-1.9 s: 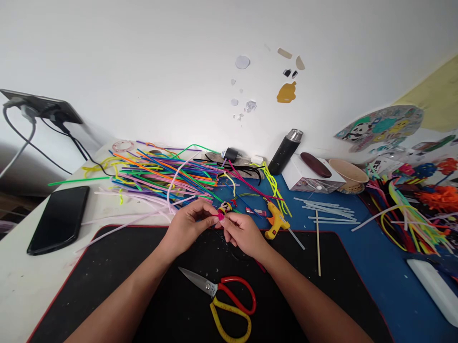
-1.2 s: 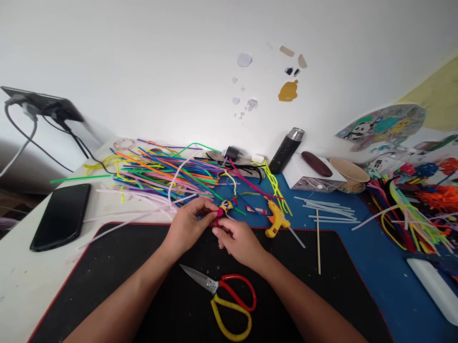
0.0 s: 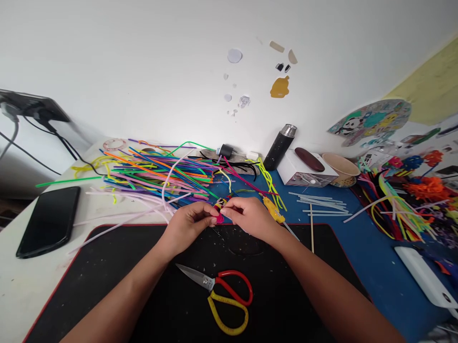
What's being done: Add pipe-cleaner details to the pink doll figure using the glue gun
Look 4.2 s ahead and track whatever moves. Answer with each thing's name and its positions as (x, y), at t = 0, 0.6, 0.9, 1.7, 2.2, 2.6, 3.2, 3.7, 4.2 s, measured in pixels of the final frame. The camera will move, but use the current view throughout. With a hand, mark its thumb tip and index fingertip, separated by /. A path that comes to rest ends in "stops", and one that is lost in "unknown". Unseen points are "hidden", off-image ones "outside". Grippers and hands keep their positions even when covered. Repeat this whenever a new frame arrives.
pink pipe-cleaner doll figure: (220, 218) (217, 215) (215, 212) (214, 213) (216, 212) (219, 215) (220, 215) (213, 210) (214, 212)
left hand: (218, 219)/(218, 218) (219, 215)/(214, 211) (215, 210)/(212, 210) (210, 209)/(215, 209) (214, 214)/(215, 211) (214, 215)/(215, 213) (219, 215)/(211, 210) (212, 208)/(206, 207) (215, 209)/(207, 209)
right hand: (222, 209)/(222, 216) (215, 211)/(218, 224) (209, 218)/(207, 230) (212, 227)/(216, 234) (218, 213)/(220, 221) (220, 208)/(224, 217) (216, 208)/(220, 221) (208, 217)/(208, 231) (210, 226)/(212, 239)

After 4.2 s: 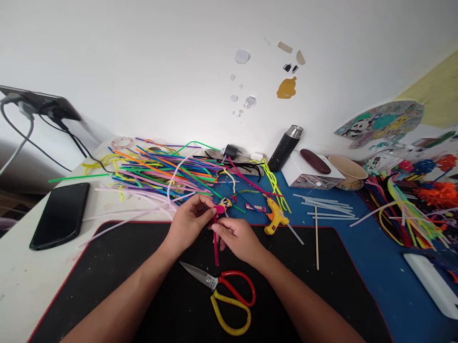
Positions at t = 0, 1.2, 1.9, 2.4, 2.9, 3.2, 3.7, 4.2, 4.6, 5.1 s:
left hand: (219, 208)/(212, 208) (223, 218)/(228, 211) (218, 215)/(228, 212) (222, 219)/(223, 217) (223, 212)/(216, 215) (223, 210)/(216, 206) (222, 210)/(218, 220) (225, 221)/(230, 209) (226, 216)/(223, 212) (225, 215)/(221, 208)
right hand: (214, 225)/(216, 239) (226, 207)/(227, 213) (227, 206)/(226, 214) (221, 212)/(222, 219) (219, 219)/(218, 222) (218, 223)/(217, 226) (219, 223)/(217, 224) (226, 214)/(223, 217) (226, 212)/(222, 216) (224, 213)/(221, 213)

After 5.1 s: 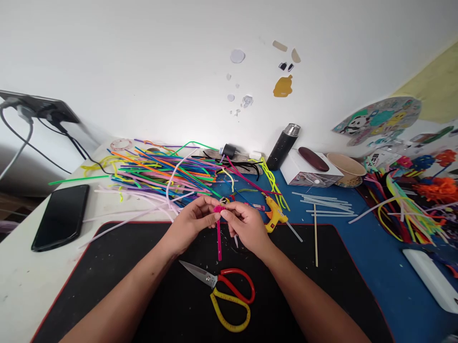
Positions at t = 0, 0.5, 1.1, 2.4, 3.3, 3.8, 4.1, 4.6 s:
pink pipe-cleaner doll figure: (218, 210) (222, 208) (220, 212) (224, 215) (225, 219) (222, 212) (220, 210) (217, 209)
left hand: (223, 214)/(220, 207) (223, 221)/(221, 204) (223, 214)/(220, 211) (226, 223)/(224, 224) (227, 222)/(227, 214) (224, 215)/(222, 211) (220, 211)/(219, 208) (220, 209)/(216, 205)
right hand: (222, 211)/(219, 212) (225, 208)/(222, 211) (223, 213)/(220, 215) (224, 209)/(225, 217) (224, 205)/(228, 217) (231, 205)/(231, 215) (230, 209)/(227, 212) (225, 207)/(222, 210)

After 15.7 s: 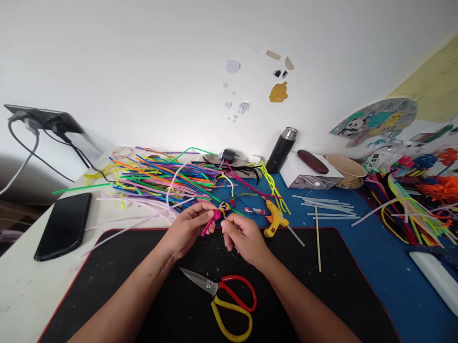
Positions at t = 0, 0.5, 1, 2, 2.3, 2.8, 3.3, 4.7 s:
left hand: (216, 211)/(216, 211) (215, 211)/(215, 211) (215, 211)/(215, 209) (216, 212)/(216, 211) (222, 217)/(221, 216) (223, 224)/(225, 211) (226, 226)/(228, 213) (223, 219)/(216, 220)
right hand: (222, 221)/(224, 234) (221, 224)/(218, 231) (224, 224)/(231, 236) (223, 221)/(220, 218) (223, 218)/(222, 224) (225, 216)/(225, 224) (225, 219)/(226, 224) (221, 228)/(219, 233)

